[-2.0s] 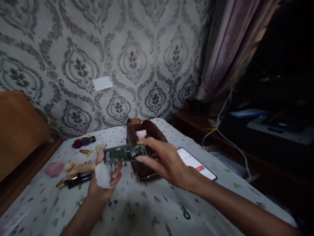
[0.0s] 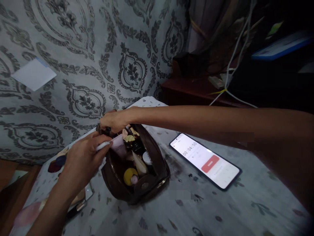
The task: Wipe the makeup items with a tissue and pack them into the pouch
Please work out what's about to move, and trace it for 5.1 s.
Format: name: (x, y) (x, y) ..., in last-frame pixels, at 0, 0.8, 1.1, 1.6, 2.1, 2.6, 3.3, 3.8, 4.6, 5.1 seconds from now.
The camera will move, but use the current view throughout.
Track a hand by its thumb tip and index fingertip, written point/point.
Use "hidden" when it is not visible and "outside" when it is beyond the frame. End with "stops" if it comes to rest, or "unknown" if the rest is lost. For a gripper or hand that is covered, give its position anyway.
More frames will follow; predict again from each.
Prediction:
black makeup tube with silver cap: (77, 208) (77, 208) (77, 208) (77, 208) (77, 208) (77, 208) (74, 208) (91, 202) (91, 227) (85, 231)
white tissue: (103, 146) hidden hidden hidden outside outside outside outside outside outside
left hand: (110, 143)/(112, 141) (95, 146)/(99, 138) (81, 187)/(85, 177) outside/(84, 233) outside outside (62, 230)/(67, 219) outside/(66, 218) (34, 234)/outside outside/(52, 232)
right hand: (112, 131)/(107, 134) (114, 134)/(107, 134) (100, 120)/(107, 125) outside outside outside outside outside outside outside

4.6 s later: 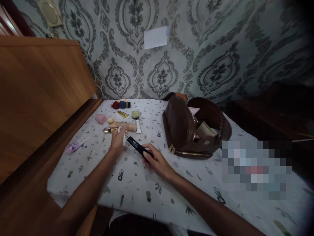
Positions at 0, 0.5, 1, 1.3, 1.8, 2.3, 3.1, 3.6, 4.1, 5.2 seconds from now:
black makeup tube with silver cap: (138, 147) (137, 145) (136, 138) (145, 138) (146, 144) (143, 139) (138, 138) (134, 147) (137, 147) (134, 139)
white tissue: (123, 137) (128, 142) (134, 149) (137, 143) (142, 147) (134, 141) (123, 133) (126, 139) (131, 146) hidden
left hand: (126, 124)/(125, 132) (124, 124)/(136, 129) (142, 135)/(143, 142) (143, 143)/(140, 143) (143, 146)/(141, 144) (130, 137)/(131, 133) (123, 135)/(126, 123) (144, 144)/(144, 147) (132, 133)/(134, 136) unknown
right hand: (142, 152)/(139, 148) (142, 150)/(139, 149) (143, 147)/(143, 147) (153, 141)/(153, 135) (149, 143)/(152, 146) (153, 141)/(153, 142) (150, 142)/(152, 145) (144, 151)/(146, 153) (144, 151)/(144, 152) (140, 156)/(142, 150)

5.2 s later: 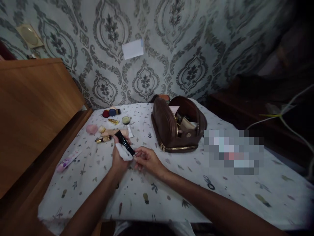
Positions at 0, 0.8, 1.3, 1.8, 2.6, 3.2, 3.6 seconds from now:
black makeup tube with silver cap: (125, 144) (173, 142) (241, 87) (212, 85) (181, 95) (185, 80) (171, 94)
white tissue: hidden (148, 156) (176, 117) (170, 115) (170, 116) (168, 117) (168, 117)
right hand: (132, 159)/(134, 153) (175, 137)/(170, 139) (266, 79)/(252, 81) (217, 78)/(211, 82) (177, 96)/(180, 97) (185, 73)/(187, 75) (169, 91)/(171, 93)

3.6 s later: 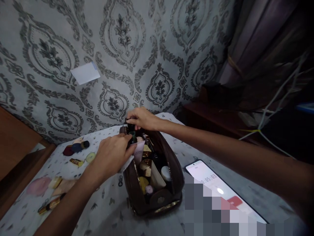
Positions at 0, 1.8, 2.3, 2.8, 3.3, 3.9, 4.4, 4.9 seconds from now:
black makeup tube with silver cap: (130, 126) (140, 156) hidden hidden hidden hidden hidden hidden
white tissue: (128, 163) (125, 164) (125, 163) (124, 164) (101, 192) outside outside (36, 219)
left hand: (134, 144)/(131, 142) (129, 145)/(132, 148) (129, 145)/(132, 149) (129, 144)/(132, 143) (106, 165)/(109, 156) outside/(88, 231) outside (29, 230)/(43, 204)
right hand: (127, 121)/(130, 125) (139, 140)/(145, 148) (138, 155)/(140, 162) (137, 153)/(134, 151) (138, 152)/(138, 153) outside outside outside

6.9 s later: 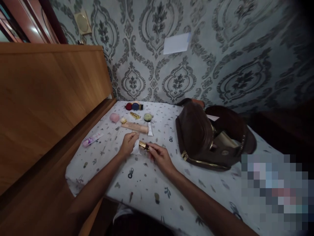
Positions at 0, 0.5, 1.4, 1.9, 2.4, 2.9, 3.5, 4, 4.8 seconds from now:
small gold and black bottle: (144, 146) (143, 144) (149, 148) (146, 151) (150, 142) (147, 144) (154, 149) (144, 147) (144, 151)
white tissue: (136, 147) (138, 147) (144, 151) (141, 150) (147, 159) (141, 156) (149, 154) (134, 147) (139, 145)
left hand: (140, 132)/(134, 141) (137, 130)/(143, 139) (146, 138)/(145, 145) (142, 134)/(144, 137) (154, 146)/(153, 145) (147, 149)/(150, 144) (152, 144)/(153, 147) (136, 136)/(137, 134) (139, 146)/(140, 146)
right hand: (148, 147)/(144, 145) (144, 151)/(143, 148) (148, 147)/(146, 147) (146, 151)/(146, 155) (154, 146)/(154, 140) (156, 142)/(153, 139) (147, 152)/(147, 147) (146, 153)/(144, 146) (146, 157)/(147, 139)

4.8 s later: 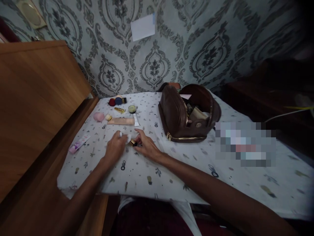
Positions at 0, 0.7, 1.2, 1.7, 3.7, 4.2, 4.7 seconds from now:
small gold and black bottle: (133, 142) (131, 142) (127, 135) (144, 134) (195, 112) (199, 109) (204, 96)
white tissue: (127, 138) (124, 141) (118, 143) hidden hidden hidden hidden
left hand: (126, 139)/(128, 139) (126, 138)/(125, 143) (116, 133)/(120, 137) unknown
right hand: (135, 147)/(133, 130) (134, 147)/(131, 137) (130, 140)/(133, 138) (145, 135)/(145, 130) (203, 104)/(208, 110) (196, 109)/(203, 113) (202, 98)/(201, 100)

